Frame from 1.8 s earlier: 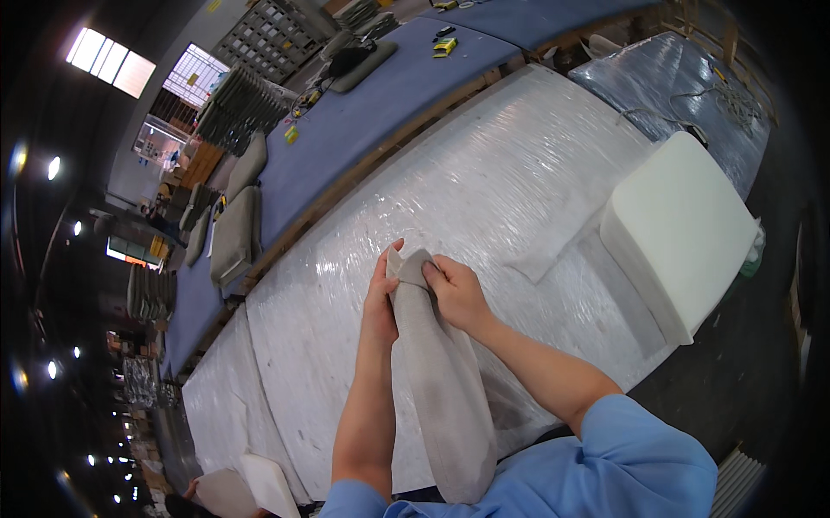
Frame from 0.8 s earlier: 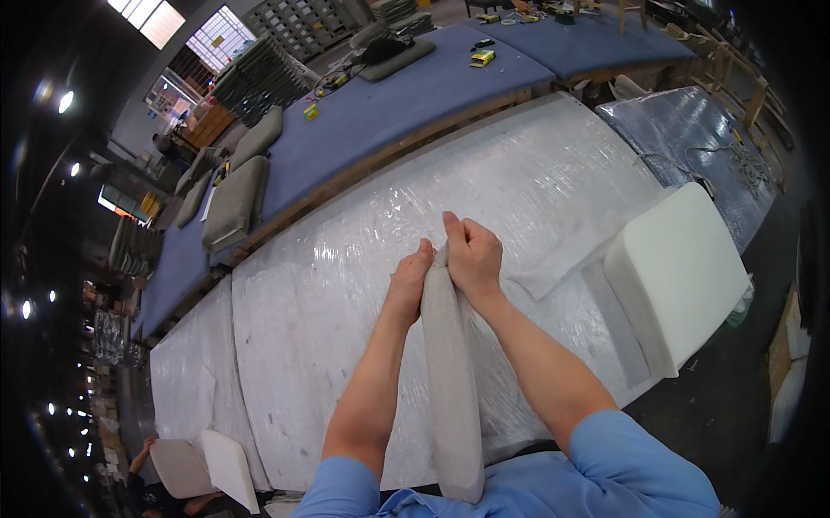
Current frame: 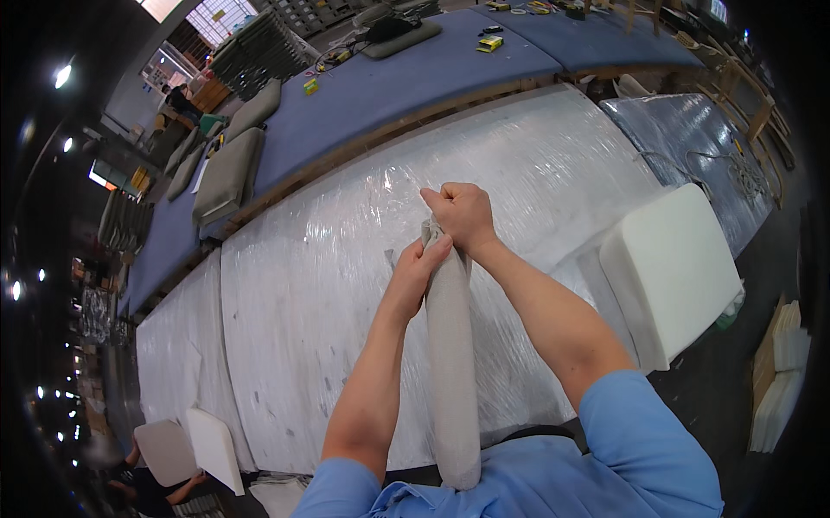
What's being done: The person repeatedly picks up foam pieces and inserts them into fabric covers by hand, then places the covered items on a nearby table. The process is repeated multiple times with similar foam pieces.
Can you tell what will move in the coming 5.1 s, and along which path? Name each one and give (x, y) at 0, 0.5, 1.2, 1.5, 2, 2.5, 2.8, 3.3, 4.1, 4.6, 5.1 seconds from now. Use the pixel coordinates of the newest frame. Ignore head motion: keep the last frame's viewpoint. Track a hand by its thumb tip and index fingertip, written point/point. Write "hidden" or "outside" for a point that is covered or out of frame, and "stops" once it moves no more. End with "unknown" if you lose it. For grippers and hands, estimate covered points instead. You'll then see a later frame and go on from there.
foam cushion in light grey fabric cover: (451, 354) (458, 349) (466, 362) (468, 338) (480, 357) (478, 444) (479, 444) (502, 445) stops
left hand: (442, 234)/(453, 245) (448, 221)/(456, 233) (469, 219)/(473, 233) (445, 245)/(453, 242) (379, 373)/(390, 369) (361, 464)/(372, 459) (386, 470)/(394, 461) (418, 448)/(413, 438) (430, 391)/(424, 390) (439, 381)/(437, 382) (442, 375)/(440, 379)
right hand: (429, 192)/(443, 212) (436, 194)/(447, 208) (459, 360)/(453, 338) (484, 280)/(473, 272) (596, 279)/(566, 287) (588, 400)/(555, 406) (580, 413)/(562, 414) (575, 410)/(557, 410) (508, 363)/(499, 354) (504, 367)/(505, 360) (508, 344)/(516, 346)

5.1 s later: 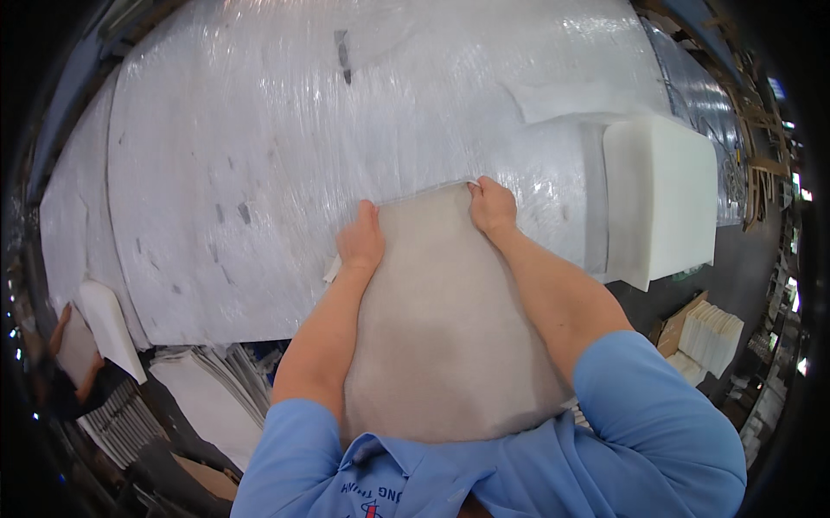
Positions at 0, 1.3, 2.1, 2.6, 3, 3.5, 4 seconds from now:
foam cushion in light grey fabric cover: (444, 317) (429, 310) (433, 317) (442, 322) (442, 327) (407, 274) (503, 253)
left hand: (374, 206)/(370, 210) (334, 235)/(331, 232) (337, 245)/(332, 242) (333, 249)/(322, 228) (309, 309)/(335, 296) (235, 318)/(263, 298) (540, 337)/(565, 252)
right hand: (470, 183)/(476, 189) (469, 167)/(473, 180) (472, 177)/(477, 190) (507, 184)/(503, 184) (575, 264)/(539, 285) (518, 189)/(485, 203) (523, 208)/(502, 205)

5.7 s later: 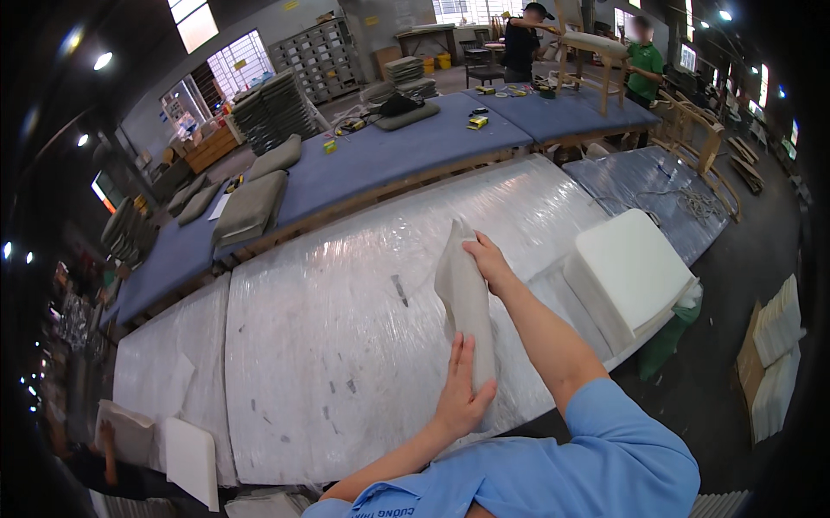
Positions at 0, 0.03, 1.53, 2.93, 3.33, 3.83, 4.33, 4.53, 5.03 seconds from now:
foam cushion in light grey fabric cover: (467, 317) (469, 315) (460, 331) (451, 323) (450, 319) (444, 333) stops
left hand: (493, 383)/(467, 337) (494, 383)/(468, 337) (457, 275)/(438, 263) (434, 277)/(426, 266) (447, 343)/(431, 317) (439, 383)/(425, 347) (454, 381)/(434, 345) (439, 385)/(430, 347) (434, 361)/(414, 330)
right hand: (464, 242)/(467, 232) (464, 240)/(466, 231) (468, 263)/(466, 256) (458, 272)/(458, 251) (460, 340)/(460, 306) (461, 366)/(463, 331) (463, 370)/(462, 334) (463, 376)/(464, 341) (455, 360)/(455, 339)

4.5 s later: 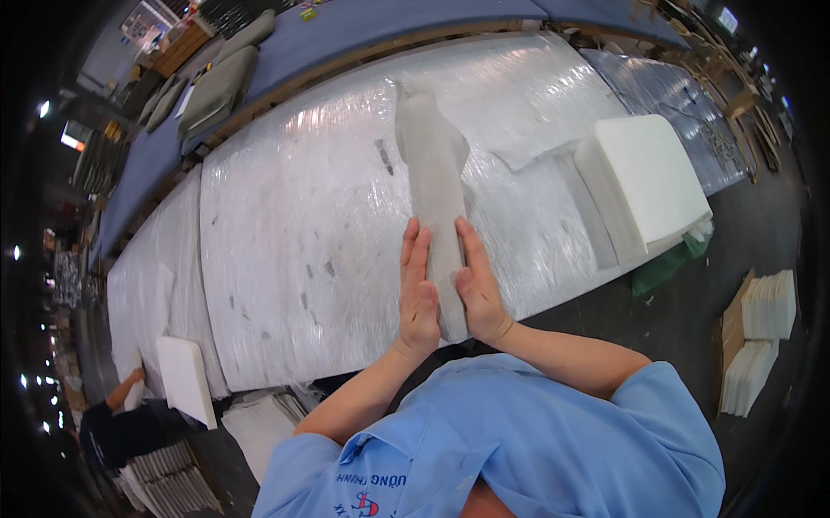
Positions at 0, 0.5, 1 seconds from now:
foam cushion in light grey fabric cover: (437, 210) (434, 206) (458, 191)
left hand: (427, 283)/(417, 229) (422, 248)/(397, 205) (430, 220)/(429, 195)
right hand: (458, 270)/(462, 222) (448, 245)/(449, 218) (475, 227)/(474, 191)

